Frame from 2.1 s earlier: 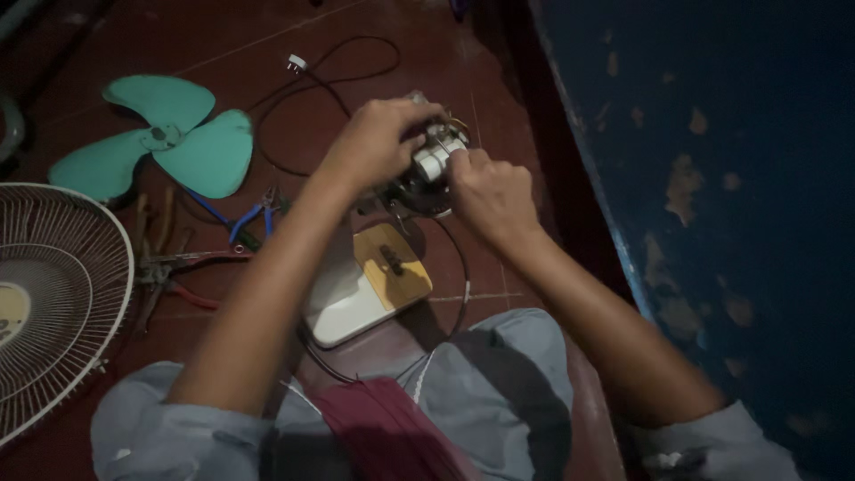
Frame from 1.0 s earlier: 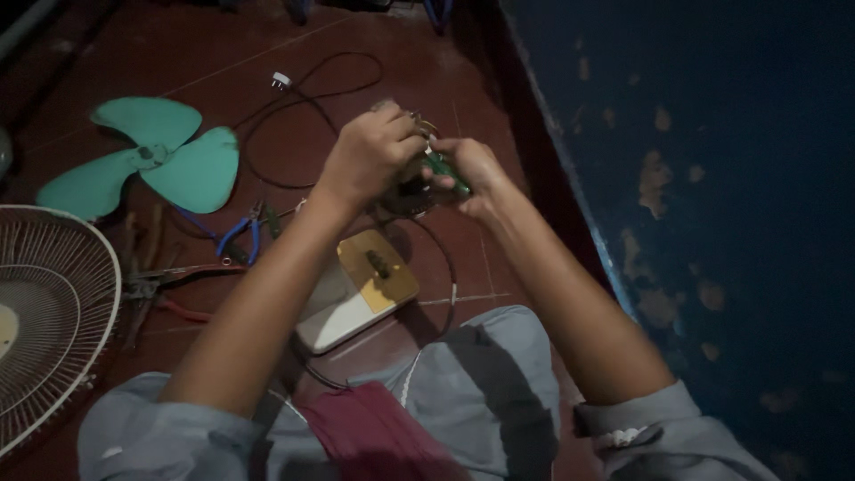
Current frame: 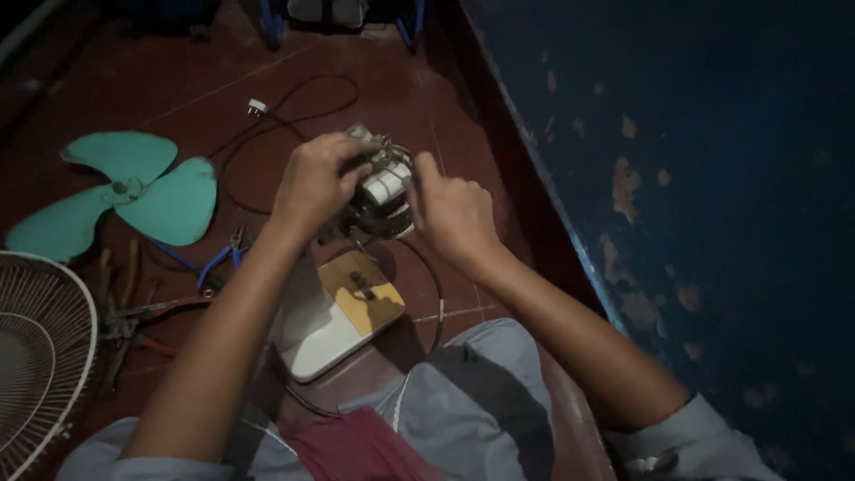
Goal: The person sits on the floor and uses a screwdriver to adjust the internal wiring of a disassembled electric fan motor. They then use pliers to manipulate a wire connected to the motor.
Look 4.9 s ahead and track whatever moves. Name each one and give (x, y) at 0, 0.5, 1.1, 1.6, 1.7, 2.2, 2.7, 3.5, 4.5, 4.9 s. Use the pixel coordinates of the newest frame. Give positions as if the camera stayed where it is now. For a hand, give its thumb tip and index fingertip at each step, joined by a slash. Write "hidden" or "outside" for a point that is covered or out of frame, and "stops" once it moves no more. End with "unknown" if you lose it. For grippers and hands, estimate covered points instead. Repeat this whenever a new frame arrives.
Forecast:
green-handled screwdriver: (415, 186) (414, 184) (414, 182) (413, 181) (415, 183) hidden hidden (411, 191) (429, 204) (423, 201)
left hand: (371, 168)/(377, 142) (375, 180)/(384, 144) (376, 179)/(385, 148) (373, 179)/(386, 148) (375, 179)/(385, 147) (379, 182)/(386, 149) (379, 180)/(388, 147) (376, 178)/(384, 149) (382, 181)/(391, 148) (392, 178)/(394, 168)
right hand: (412, 188)/(426, 179) (417, 173)/(424, 183) (400, 195)/(420, 196) (410, 182)/(422, 176) (410, 191)/(418, 170) (402, 177)/(410, 178) (417, 193)/(416, 170) (408, 174)/(403, 178) (416, 180)/(406, 177) (414, 178)/(415, 179)

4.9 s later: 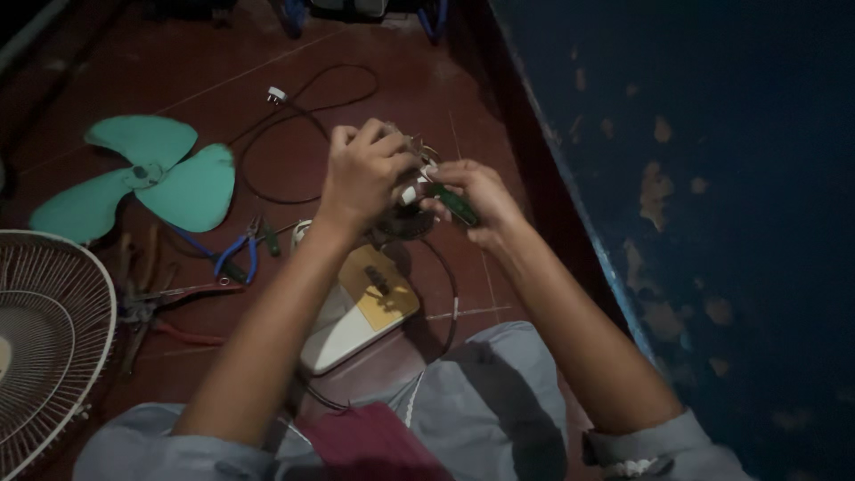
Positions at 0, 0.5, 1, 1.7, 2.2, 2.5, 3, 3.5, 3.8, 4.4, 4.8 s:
green-handled screwdriver: (445, 196) (448, 186) (449, 175) (413, 159) (425, 172) (425, 176) (441, 152) (454, 156) (427, 155) (434, 159) (438, 158)
left hand: (415, 172)/(417, 162) (377, 155)/(370, 159) (384, 165)/(385, 168) (380, 169)/(382, 179) (391, 174)/(391, 162) (390, 169)/(387, 167) (389, 166)/(389, 163) (388, 165)/(389, 163) (388, 164)/(384, 162) (390, 169)/(392, 158) (392, 166)/(387, 163)
right hand: (437, 173)/(437, 173) (434, 190)/(442, 175) (434, 187)/(442, 182) (389, 171)/(406, 160) (396, 172)/(419, 160) (396, 177)/(420, 168) (422, 163)/(432, 152) (431, 160)/(440, 147) (421, 163)/(417, 148) stops

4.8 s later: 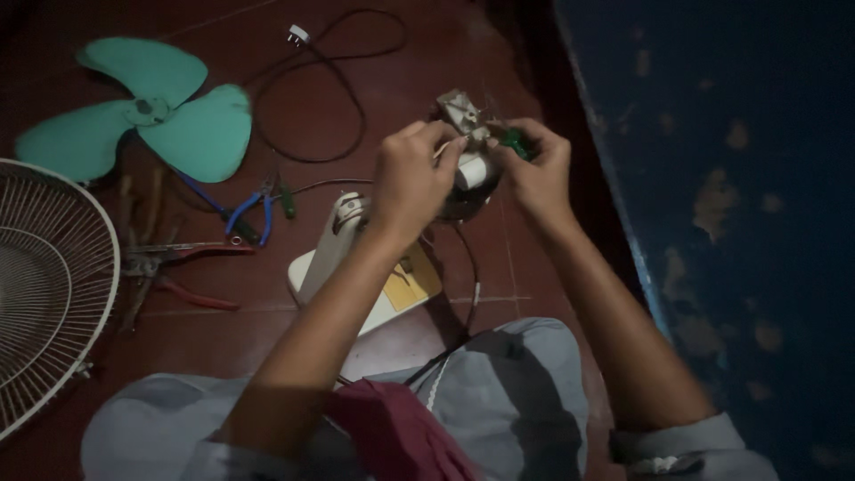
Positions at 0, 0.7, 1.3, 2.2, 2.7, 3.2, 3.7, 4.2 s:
green-handled screwdriver: (512, 136) (510, 138) (498, 144) (518, 178) (518, 177) (515, 176) stops
right hand: (491, 142)/(488, 127) (491, 147)/(488, 135) (482, 155)/(483, 148) (506, 176)/(506, 161) (506, 180)/(510, 162) (504, 178)/(506, 162) (510, 160)/(518, 173) (497, 171)/(521, 169)

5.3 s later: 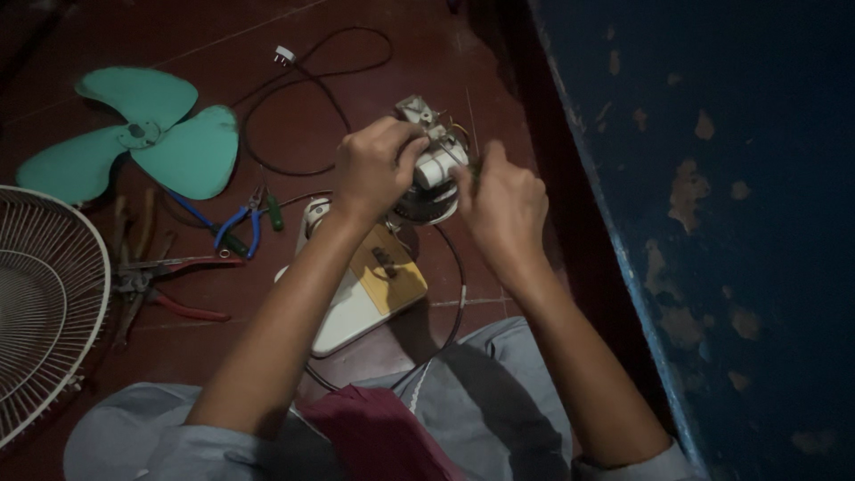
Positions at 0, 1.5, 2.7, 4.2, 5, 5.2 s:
right hand: (458, 173)/(484, 175) (452, 169)/(485, 163) (470, 157)/(484, 174) (460, 152)/(481, 168) (451, 179)/(480, 165) (452, 156)/(482, 163)

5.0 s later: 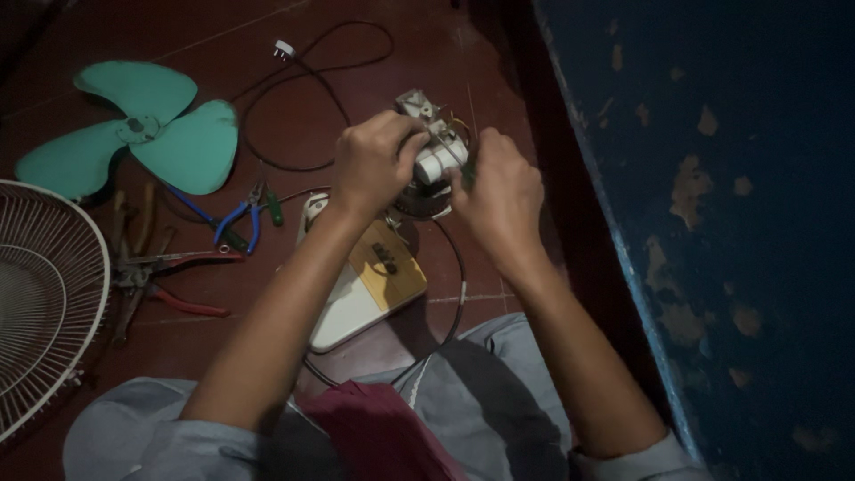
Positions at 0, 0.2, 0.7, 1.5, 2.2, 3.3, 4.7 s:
green-handled screwdriver: (465, 167) (468, 164) (465, 165) (483, 135) (466, 116) (471, 134) (459, 138)
right hand: (451, 173)/(479, 159) (452, 151)/(482, 158) (458, 176)/(482, 154) (463, 140)/(471, 138) (449, 115)/(440, 117) (447, 133)/(449, 123) (444, 137)/(442, 122)

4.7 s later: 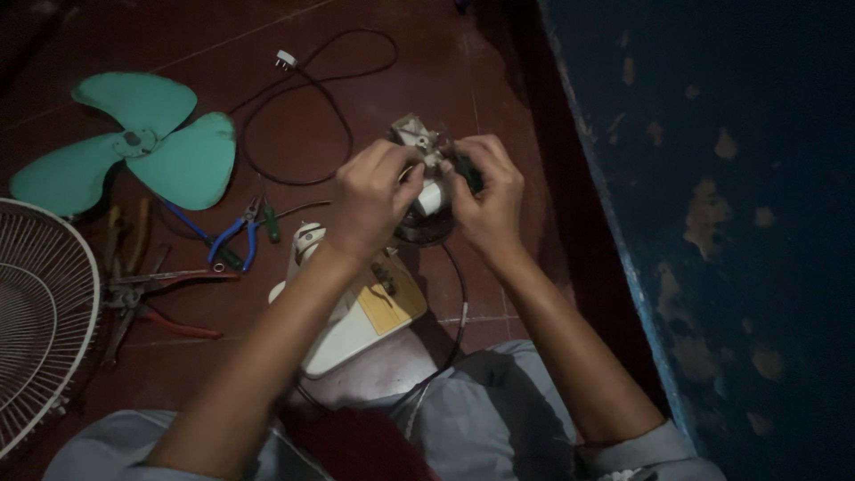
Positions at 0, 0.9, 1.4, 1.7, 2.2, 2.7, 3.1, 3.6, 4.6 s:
green-handled screwdriver: (465, 166) (483, 190) (483, 208) (490, 209) (483, 209) (467, 200) (473, 197) (463, 200) (468, 191)
left hand: (421, 166)/(413, 157) (414, 168)/(439, 152) (414, 161)/(443, 151) (401, 170)/(444, 157) (391, 169)/(445, 148) (399, 171)/(449, 149) (402, 161)/(445, 146) (393, 165)/(446, 145) (403, 177)/(449, 152)
right hand: (448, 164)/(447, 149) (476, 189)/(471, 174) (470, 212)/(473, 192) (478, 209)/(478, 188) (471, 212)/(473, 192) (458, 220)/(467, 201) (461, 196)/(463, 192) stops

